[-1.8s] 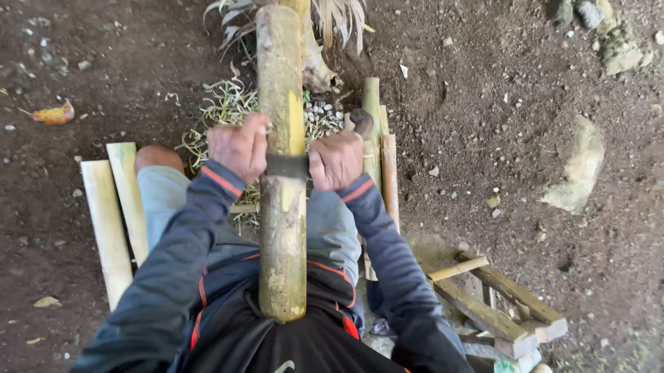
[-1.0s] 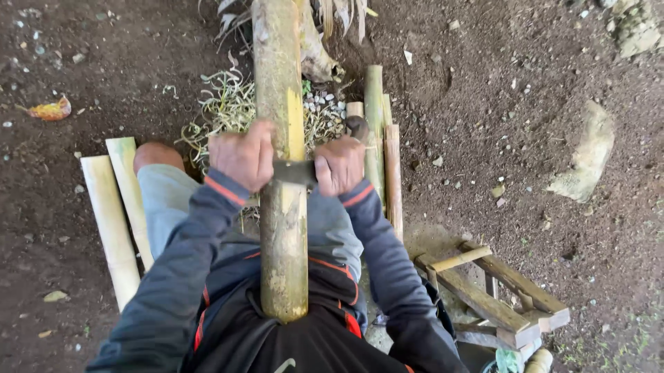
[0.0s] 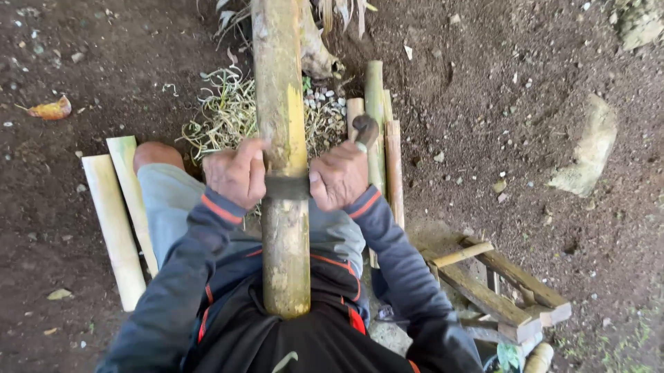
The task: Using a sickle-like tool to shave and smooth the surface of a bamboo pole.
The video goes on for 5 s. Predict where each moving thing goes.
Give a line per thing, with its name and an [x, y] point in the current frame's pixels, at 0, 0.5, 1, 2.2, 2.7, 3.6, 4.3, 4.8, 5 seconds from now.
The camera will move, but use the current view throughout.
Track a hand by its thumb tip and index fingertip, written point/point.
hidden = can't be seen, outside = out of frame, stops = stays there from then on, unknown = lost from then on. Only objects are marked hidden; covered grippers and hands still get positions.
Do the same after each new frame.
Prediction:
left hand: [256, 154]/[263, 152] [255, 145]/[263, 140] [252, 165]/[258, 159] [248, 159]/[255, 157] [243, 156]/[250, 152] [243, 153]/[250, 149] [246, 172]/[252, 167] [245, 161]/[250, 158] [244, 149]/[250, 147]
right hand: [312, 175]/[319, 175] [313, 172]/[320, 173] [312, 184]/[319, 182] [308, 186]/[316, 184] [304, 174]/[313, 174] [304, 172]/[313, 170] [307, 190]/[317, 188] [305, 184]/[311, 179] [303, 171]/[310, 169]

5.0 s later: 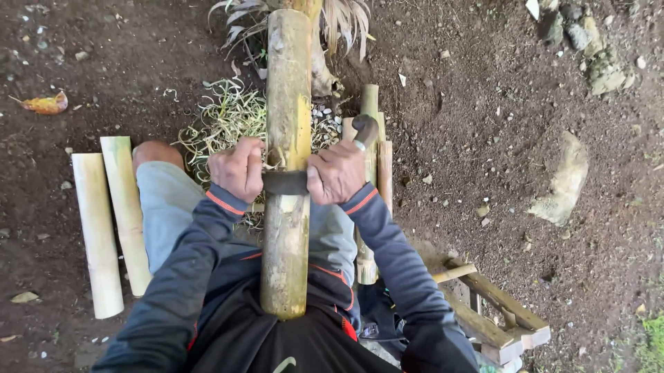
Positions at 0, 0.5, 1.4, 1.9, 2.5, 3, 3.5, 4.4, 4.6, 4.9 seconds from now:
curved knife with dark blade: [295, 183] [299, 178] [299, 156] [307, 177] [309, 161] [312, 173] [308, 124] [307, 165] [306, 141] [305, 130]
left hand: [256, 148]/[261, 147] [259, 140]/[265, 141] [258, 121]/[261, 122] [274, 139]/[274, 139] [277, 121]/[276, 120] [280, 134]/[280, 131] [280, 79]/[274, 82] [272, 126]/[273, 123] [270, 102]/[272, 103] [275, 90]/[274, 88]
right hand: [310, 173]/[317, 172] [313, 163]/[321, 165] [314, 143]/[319, 145] [323, 162]/[326, 166] [326, 149]/[329, 159] [328, 159]/[330, 166] [324, 109]/[324, 117] [324, 151]/[329, 156] [323, 123]/[328, 131] [323, 116]/[326, 118]

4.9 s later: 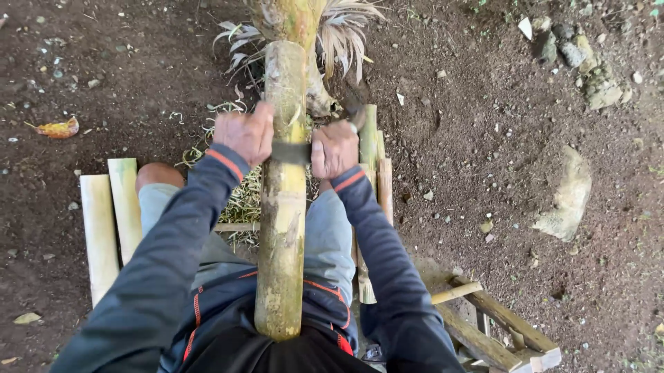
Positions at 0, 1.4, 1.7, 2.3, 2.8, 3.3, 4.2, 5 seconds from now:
curved knife with dark blade: [299, 153] [302, 171] [304, 145] [301, 171] [303, 164] [302, 121] [302, 156] [294, 172]
left hand: [270, 116]/[269, 114] [269, 134]/[268, 138] [272, 106]/[268, 109] [265, 134]/[268, 135] [273, 127]/[275, 122] [275, 81]/[271, 79] [272, 119]/[272, 114] [256, 138]/[260, 136]
right hand: [316, 140]/[319, 141] [318, 156]/[321, 160] [321, 129]/[320, 137] [317, 158]/[321, 161] [318, 152]/[321, 155] [318, 109]/[317, 106] [319, 142]/[324, 145] [311, 159]/[316, 162]

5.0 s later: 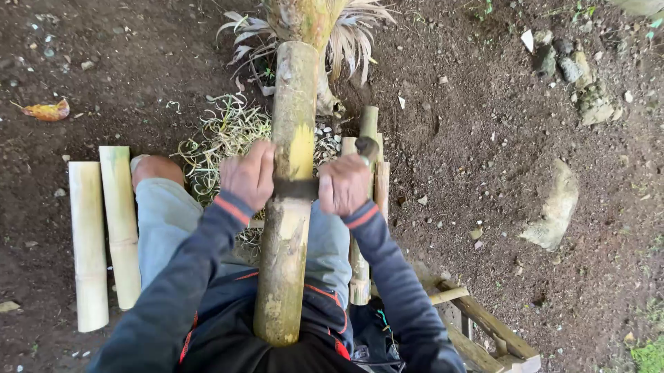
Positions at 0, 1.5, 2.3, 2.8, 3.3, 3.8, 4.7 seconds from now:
curved knife with dark blade: [304, 189] [311, 205] [316, 164] [316, 209] [321, 222] [328, 238] [367, 212]
left hand: [268, 152]/[272, 150] [277, 169]/[278, 167] [286, 124]/[285, 121] [287, 172]/[289, 163] [304, 137]/[303, 121] [291, 119]/[278, 118] [291, 271]/[298, 252]
right hand: [323, 178]/[327, 180] [329, 191]/[329, 193] [335, 152]/[338, 156] [332, 196]/[335, 196] [342, 216]/[344, 216] [354, 235]/[342, 236] [384, 222]/[359, 227]

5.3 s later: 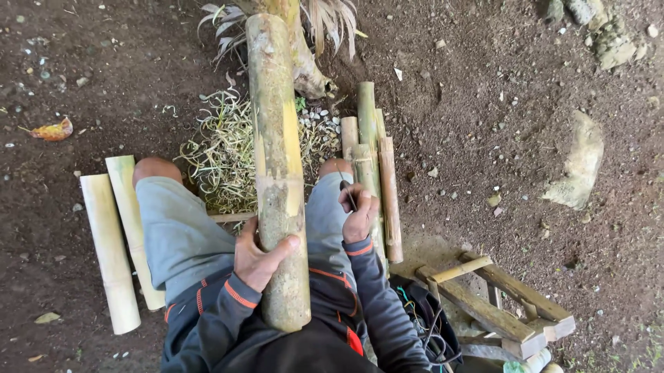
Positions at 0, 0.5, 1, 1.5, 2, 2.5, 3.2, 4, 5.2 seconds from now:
curved knife with dark blade: [351, 200] [325, 179] [324, 178] [302, 186] [300, 223] [300, 199] [294, 157] [295, 213] [299, 208]
left hand: [293, 239]/[279, 215] [295, 196]/[287, 159] [307, 184]/[311, 183] [252, 174]/[257, 162] [269, 197]/[267, 172] [261, 171]/[265, 153] [259, 123]/[260, 118] [256, 181]/[263, 173] [259, 182]/[262, 174]
right hand: [367, 189]/[345, 197] [359, 166]/[326, 196] [361, 164]/[316, 197] [323, 173]/[320, 180] [312, 210]/[320, 208] [311, 184]/[320, 183] [307, 141]/[313, 142] [307, 201]/[311, 196] [311, 195]/[319, 195]

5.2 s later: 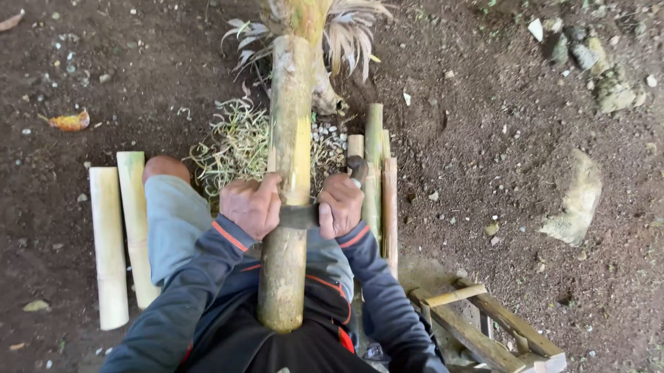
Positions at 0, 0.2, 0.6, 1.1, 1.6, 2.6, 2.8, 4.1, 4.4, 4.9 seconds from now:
curved knife with dark blade: [306, 217] [307, 208] [306, 181] [305, 136] [298, 236] [297, 180] [298, 215] [300, 189] [300, 122] [302, 177]
left hand: [271, 189]/[275, 181] [274, 184]/[277, 176] [273, 154]/[274, 152] [275, 107]/[273, 102] [260, 209]/[266, 204] [261, 151]/[266, 147] [261, 185]/[266, 181] [264, 154]/[269, 152] [273, 87]/[268, 87] [269, 146]/[271, 139]
right hand: [319, 205]/[326, 206] [320, 197]/[323, 198] [318, 174]/[324, 178] [320, 122]/[323, 129] [311, 224]/[320, 223] [312, 175]/[316, 176] [311, 204]/[316, 202] [313, 176]/[320, 178] [315, 107]/[318, 112] [319, 161]/[318, 161]

